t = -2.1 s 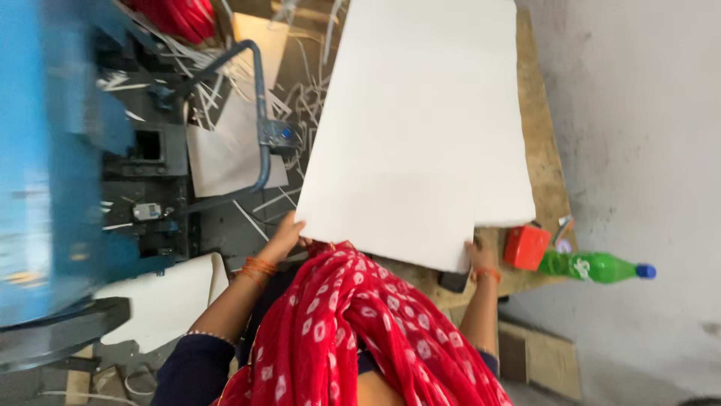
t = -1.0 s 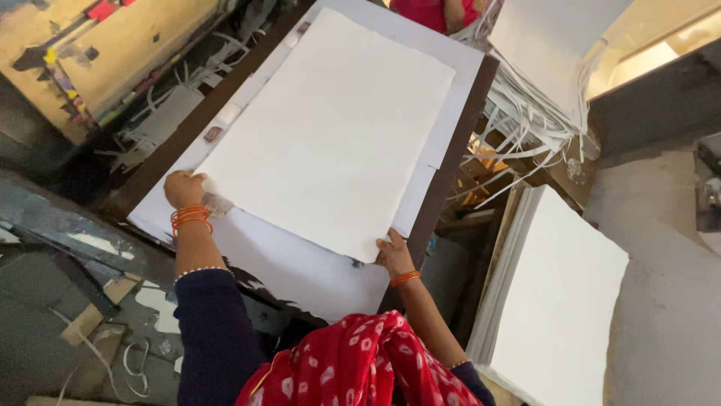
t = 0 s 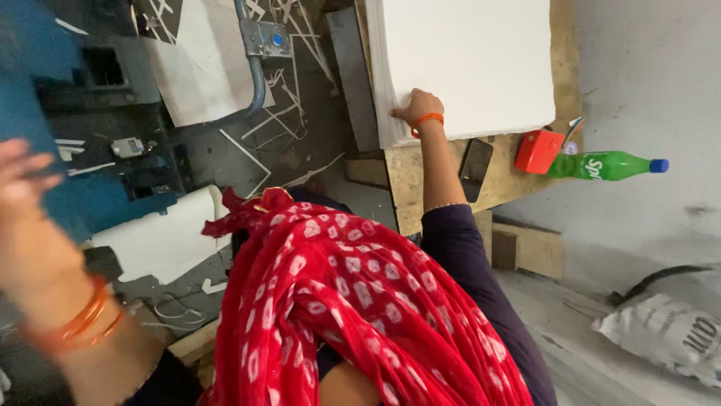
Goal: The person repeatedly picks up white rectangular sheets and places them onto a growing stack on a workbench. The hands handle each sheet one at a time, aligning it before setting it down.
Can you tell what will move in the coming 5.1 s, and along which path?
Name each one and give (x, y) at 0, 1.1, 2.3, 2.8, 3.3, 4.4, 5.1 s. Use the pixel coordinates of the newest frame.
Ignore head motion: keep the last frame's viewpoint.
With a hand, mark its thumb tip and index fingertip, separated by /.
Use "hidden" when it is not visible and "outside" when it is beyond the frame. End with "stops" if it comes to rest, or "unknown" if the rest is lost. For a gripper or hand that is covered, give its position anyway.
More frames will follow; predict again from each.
white paper sheet: (467, 51) (435, 14) outside outside stops
white paper sheet: hidden hidden outside outside (470, 54) (469, 7) outside
right hand: (383, 112)/(411, 100) (479, 124)/(498, 116) (176, 52)/(173, 40) (379, 63)/(402, 57) (388, 100)/(409, 101) (447, 90)/(459, 84) (381, 44)/(378, 18)

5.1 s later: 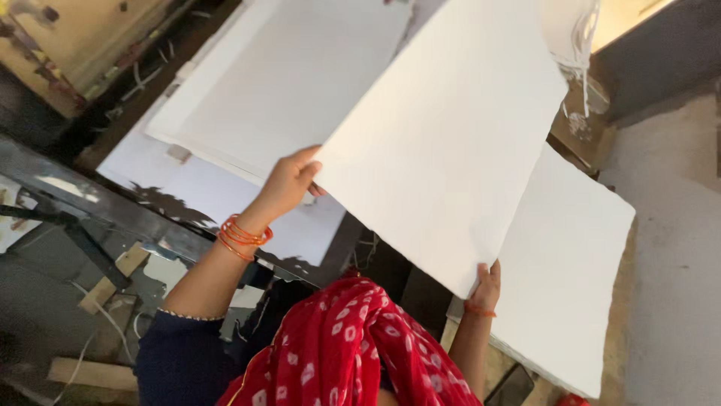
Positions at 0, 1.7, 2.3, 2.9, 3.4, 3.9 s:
white paper sheet: (448, 135) hidden hidden hidden (268, 100) (268, 100)
white paper sheet: (558, 271) (545, 297) (560, 310) (550, 278) (485, 216) (310, 64)
right hand: (481, 264)/(486, 248) (464, 292)/(474, 299) (465, 292)/(476, 301) (531, 331)/(544, 334) (496, 321)/(504, 310) (386, 158)/(383, 150)

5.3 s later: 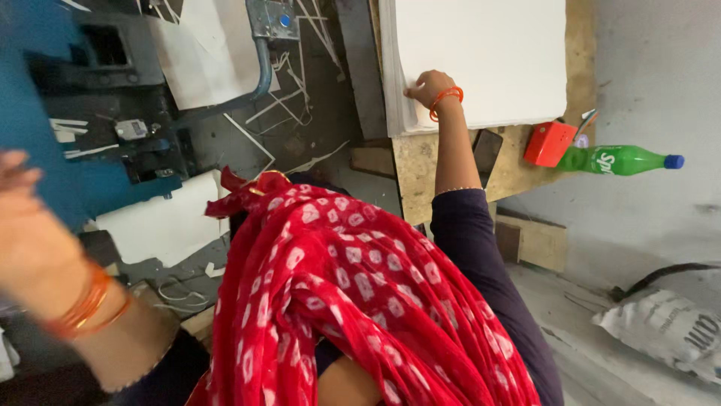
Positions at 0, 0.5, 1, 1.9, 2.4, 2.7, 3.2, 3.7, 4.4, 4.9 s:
white paper sheet: (482, 47) (471, 68) (462, 65) outside outside outside outside stops
white paper sheet: hidden hidden hidden outside outside outside outside (477, 18) (476, 55) (474, 13)
left hand: (22, 179)/outside (380, 102)/(382, 92) (416, 108)/(417, 101) outside outside outside outside outside (401, 107)/(403, 100) (410, 94)/(419, 77)
right hand: (396, 91)/(413, 83) (391, 93)/(408, 91) (387, 91)/(407, 88) (367, 24)/outside outside (124, 31)/(119, 1) outside (391, 77)/(414, 71) (390, 85)/(409, 85) (419, 66)/(431, 58)

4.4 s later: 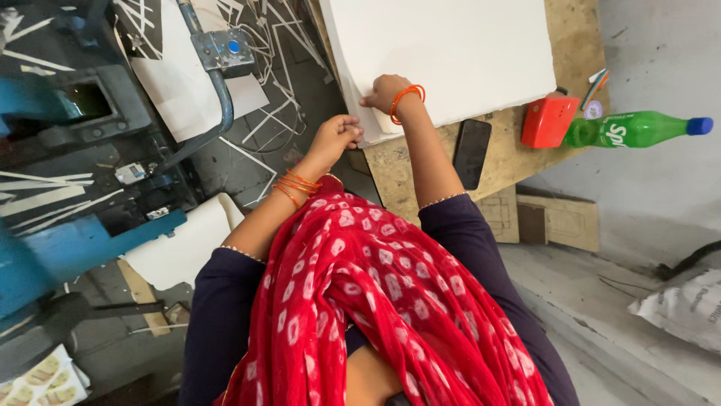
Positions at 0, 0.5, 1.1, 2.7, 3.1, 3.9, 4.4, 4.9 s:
white paper sheet: (445, 45) outside outside hidden hidden hidden outside outside
white paper sheet: hidden hidden (316, 25) (316, 25) (399, 53) outside (362, 13) outside
left hand: (365, 123)/(369, 114) (375, 107)/(382, 85) (56, 117)/(40, 82) (33, 298)/outside (346, 213)/(349, 208) (378, 85)/(381, 66) (252, 101)/(250, 77) outside
right hand: (348, 104)/(371, 98) (376, 76)/(393, 62) (369, 81)/(370, 56) (334, 98)/(372, 77) (341, 97)/(363, 83) (432, 62)/(447, 47) (422, 122)/(427, 101) (199, 0)/outside

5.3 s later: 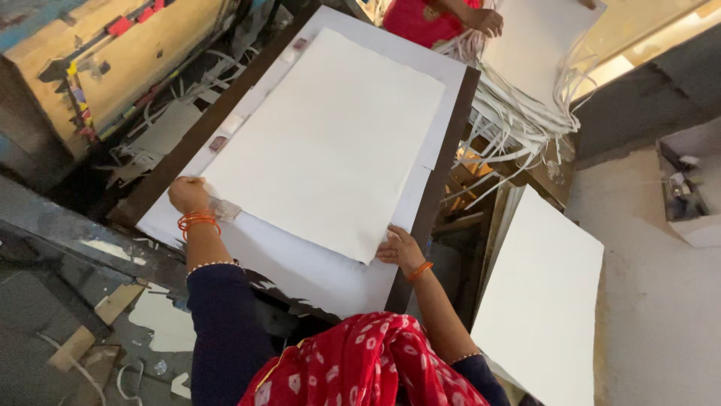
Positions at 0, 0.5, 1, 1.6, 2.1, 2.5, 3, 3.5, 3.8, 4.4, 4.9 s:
white paper sheet: (329, 144) (537, 85) (537, 85) (537, 85) (537, 85) (537, 85) (537, 85) (537, 85) (537, 85) hidden hidden
white paper sheet: (541, 299) (541, 299) (550, 325) (554, 344) (550, 305) (523, 301) (399, 128) (325, 138) (303, 122) stops
white paper sheet: hidden hidden hidden hidden hidden (541, 301) (541, 301) (541, 301) (541, 301) (527, 302) (515, 336)
right hand: (389, 233)/(385, 227) (453, 288)/(482, 290) (477, 327)/(493, 331) (471, 336)/(482, 333) (542, 381)/(555, 385) (526, 383)/(532, 374) (437, 216)/(433, 207) (394, 230)/(389, 224) (467, 278)/(478, 280) (465, 326)/(478, 333) (469, 330)/(479, 336)

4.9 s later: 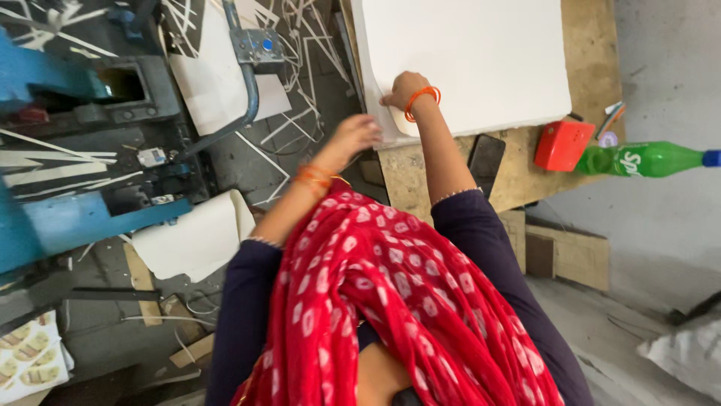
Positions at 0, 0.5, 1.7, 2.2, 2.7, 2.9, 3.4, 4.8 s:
white paper sheet: (464, 51) (422, 11) outside outside stops
white paper sheet: hidden hidden outside outside (462, 37) (465, 47) (467, 28) outside
left hand: (379, 116)/(383, 111) (314, 117)/(326, 108) outside unknown
right hand: (369, 104)/(391, 99) (477, 120)/(494, 111) (146, 71)/(147, 54) (344, 54)/(370, 42) (378, 102)/(399, 92) (379, 104)/(398, 95) (375, 101)/(399, 100) (153, 61)/(146, 38)

